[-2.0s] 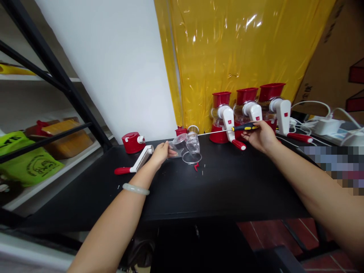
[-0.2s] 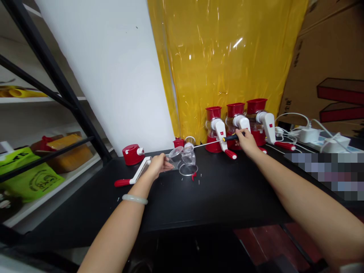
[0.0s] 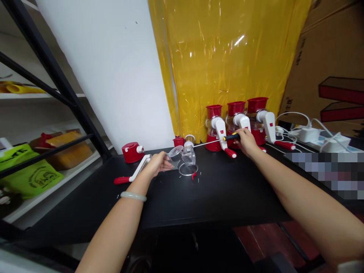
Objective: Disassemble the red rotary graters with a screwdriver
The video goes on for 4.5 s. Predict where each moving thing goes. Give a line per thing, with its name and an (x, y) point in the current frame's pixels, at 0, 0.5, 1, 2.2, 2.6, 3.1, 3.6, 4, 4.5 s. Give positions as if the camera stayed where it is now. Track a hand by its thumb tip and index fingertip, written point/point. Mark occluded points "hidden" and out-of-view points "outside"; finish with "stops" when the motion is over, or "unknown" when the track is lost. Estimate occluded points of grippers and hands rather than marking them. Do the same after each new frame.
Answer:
left hand: (168, 153)/(170, 158) (172, 154)/(168, 162) (172, 148)/(174, 146) (177, 153)/(178, 149) stops

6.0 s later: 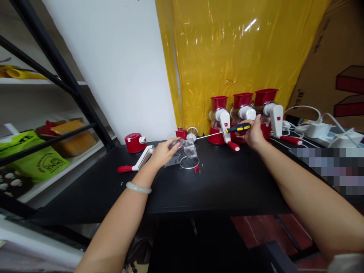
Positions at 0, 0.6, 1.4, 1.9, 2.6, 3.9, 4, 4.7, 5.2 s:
right hand: (253, 112)/(242, 123) (241, 118)/(242, 125) (245, 118)/(244, 125) (246, 118)/(244, 125) (239, 121)/(242, 126) unknown

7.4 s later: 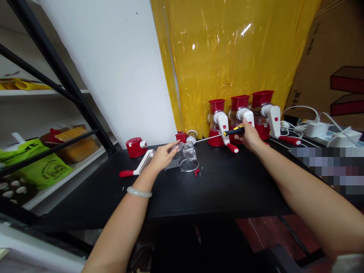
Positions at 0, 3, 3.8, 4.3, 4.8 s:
left hand: (178, 147)/(179, 142) (193, 158)/(191, 156) (192, 159)/(191, 158) (195, 163)/(194, 163) (194, 170)/(193, 171)

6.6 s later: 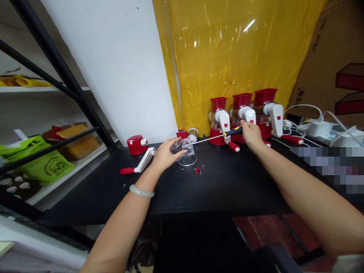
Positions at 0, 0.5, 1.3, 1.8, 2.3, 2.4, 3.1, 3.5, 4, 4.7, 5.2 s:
left hand: (186, 150)/(181, 138) (186, 151)/(182, 138) (186, 150)/(181, 138) (186, 151)/(181, 138) (185, 150)/(176, 138) (185, 150)/(175, 140) (185, 150)/(177, 148) (186, 150)/(178, 148) (186, 150)/(179, 147) stops
right hand: (240, 120)/(242, 130) (239, 123)/(239, 124) stops

